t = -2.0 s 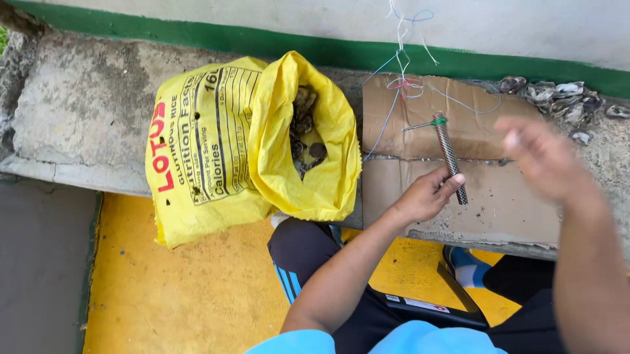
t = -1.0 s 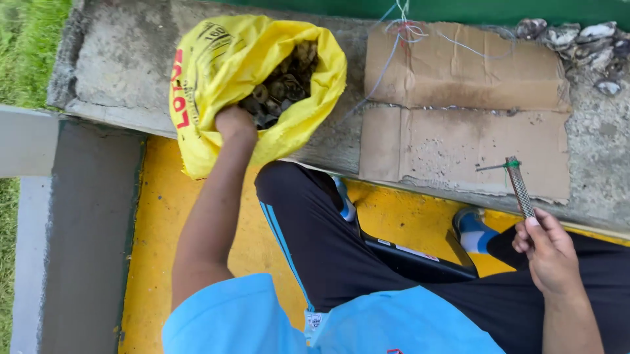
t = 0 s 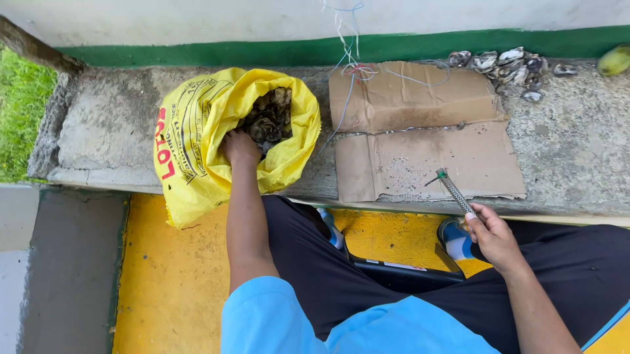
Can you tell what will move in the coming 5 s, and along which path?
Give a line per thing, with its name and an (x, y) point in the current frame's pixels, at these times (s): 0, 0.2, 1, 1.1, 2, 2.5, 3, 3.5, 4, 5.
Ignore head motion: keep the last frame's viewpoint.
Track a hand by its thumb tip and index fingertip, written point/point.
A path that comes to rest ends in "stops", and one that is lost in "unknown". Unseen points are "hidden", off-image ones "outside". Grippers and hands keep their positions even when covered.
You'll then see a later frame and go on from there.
metal rod with a nail tied on by green wire: (458, 196) (456, 196) (483, 183) (495, 176) (443, 150) (443, 150) (443, 150) (442, 160) (466, 158) (434, 192)
left hand: (260, 154)/(238, 134) (260, 150)/(244, 139) (264, 142)/(255, 140) (276, 133)/(267, 132) (383, 162)/(379, 155) (384, 154)/(380, 147) (383, 153)/(377, 149) (387, 155)/(380, 152) (392, 157)/(388, 155) (387, 172)/(390, 158)
right hand: (468, 217)/(463, 208) (465, 216)/(461, 206) (494, 206)/(489, 196) (504, 199)/(499, 189) outside unknown

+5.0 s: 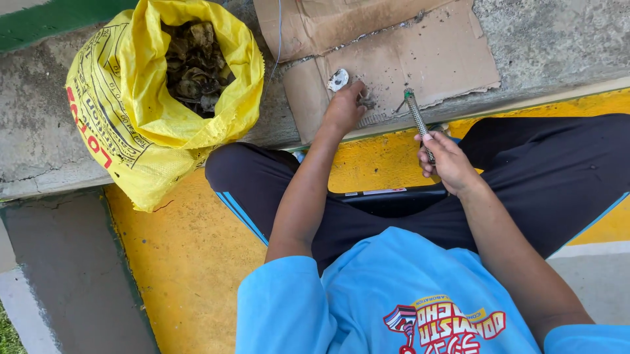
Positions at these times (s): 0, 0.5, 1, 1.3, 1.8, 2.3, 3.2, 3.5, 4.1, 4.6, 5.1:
metal rod with a nail tied on by green wire: (418, 122) (409, 118) (418, 103) (401, 113) (397, 119) (400, 110) (398, 120) (401, 112) (399, 108) (400, 108) (406, 100)
jagged grey-white oyster shell: (364, 99) (370, 100) (372, 101) (376, 107) (374, 101) (375, 99) (376, 101) (378, 99) stops
left hand: (363, 108)/(363, 91) (364, 108)/(368, 88) (374, 94)/(371, 95) (371, 94)/(369, 93) (369, 97)/(365, 96) (368, 95)/(364, 95) (372, 92)/(366, 94) (377, 94)/(367, 96) (371, 90)/(368, 97) stops

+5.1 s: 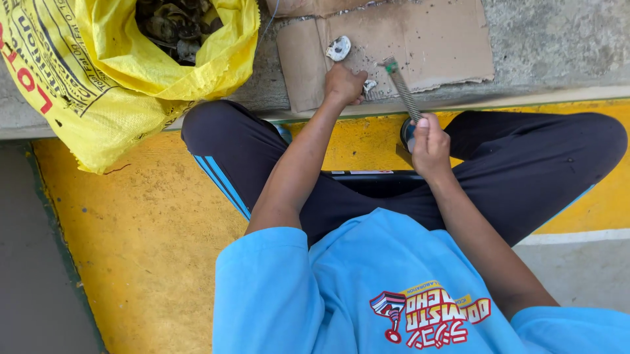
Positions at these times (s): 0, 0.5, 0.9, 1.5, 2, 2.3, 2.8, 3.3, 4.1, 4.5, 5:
metal rod with a nail tied on by green wire: (405, 94) (404, 93) (396, 102) (396, 102) (395, 102) (393, 106) (394, 102) (401, 91) (409, 91) (395, 103) (395, 103)
right hand: (420, 121)/(413, 126) (417, 121)/(412, 126) (418, 121)/(412, 125) (417, 121)/(413, 127) (418, 120)/(413, 125) (410, 124)/(411, 129) (410, 125)/(399, 133) (414, 124)/(403, 128) (415, 127)/(407, 131) (414, 127)/(409, 133) (413, 128)/(409, 137)

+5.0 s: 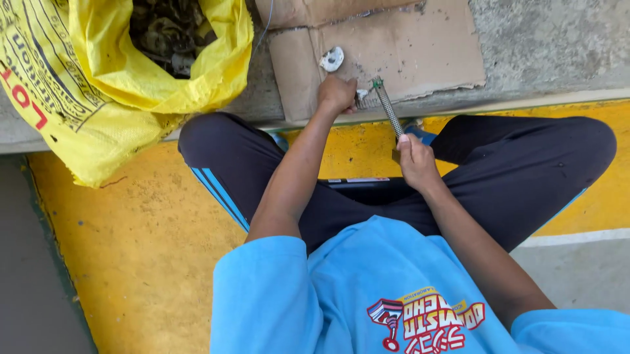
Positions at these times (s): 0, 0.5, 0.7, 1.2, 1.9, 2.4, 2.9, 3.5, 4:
metal rod with a nail tied on by green wire: (390, 111) (386, 110) (409, 104) (412, 103) (401, 109) (391, 110) (411, 93) (402, 93) (384, 99)
jagged grey-white oyster shell: (361, 94) (361, 92) (362, 94) (362, 94) (361, 102) (360, 96) (353, 94) (357, 81) (356, 83)
left hand: (356, 79)/(352, 100) (355, 80)/(352, 101) (354, 81)/(352, 100) (355, 81)/(351, 100) (355, 83)/(349, 98) (355, 81)/(352, 100) (346, 82)/(353, 75) (350, 77)/(346, 74) (352, 76)/(341, 77)
right hand: (408, 136)/(403, 145) (405, 137)/(402, 147) (409, 136)/(405, 147) (410, 138)/(406, 148) (411, 139)/(406, 150) (415, 133)/(409, 146) (427, 124)/(414, 141) (421, 122)/(408, 138) (401, 126)/(395, 142)

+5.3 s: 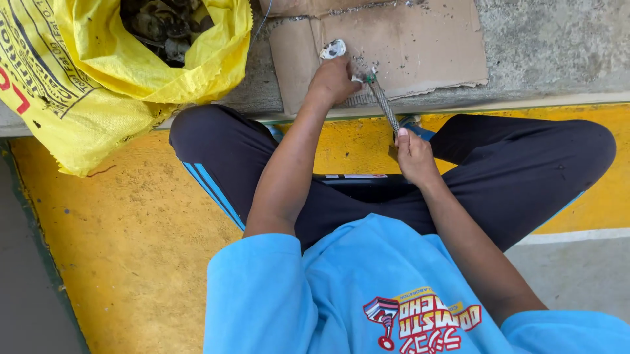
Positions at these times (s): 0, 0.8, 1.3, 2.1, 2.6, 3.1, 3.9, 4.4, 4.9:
left hand: (359, 84)/(347, 72) (355, 88)/(361, 65) stops

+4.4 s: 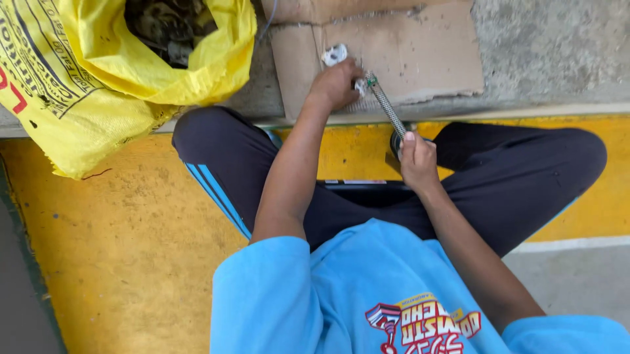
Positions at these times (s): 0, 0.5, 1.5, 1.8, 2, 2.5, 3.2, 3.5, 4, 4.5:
metal rod with a nail tied on by green wire: (387, 107) (388, 105) (386, 108) (441, 91) (456, 90) (458, 85) (448, 85) (438, 85) (525, 37) (531, 22)
jagged grey-white oyster shell: (360, 87) (363, 82) (361, 83) (374, 73) (382, 51) (429, 37) (500, 14) (500, 14) (490, 13) hidden
round white oyster shell with a dark spot: (335, 55) (335, 55) (335, 55) (335, 55) (335, 55) (335, 55) (346, 54) (352, 53) (349, 65) (354, 68)
left hand: (357, 92)/(363, 72) (359, 90)/(364, 71) (359, 94)/(364, 74) (372, 79)/(368, 73) (377, 45)/(388, 63) (364, 127)/(356, 104) (337, 72)/(336, 45) (345, 74)/(342, 43) (341, 84)/(344, 57) (345, 82)/(350, 54)
right hand: (408, 130)/(404, 143) (410, 130)/(407, 144) (409, 134)/(405, 147) (448, 125)/(428, 137) (465, 124)/(439, 134) (466, 121)/(439, 131) (458, 120)/(433, 131) (456, 118)/(432, 130) (546, 37)/(530, 67) (540, 42)/(512, 63)

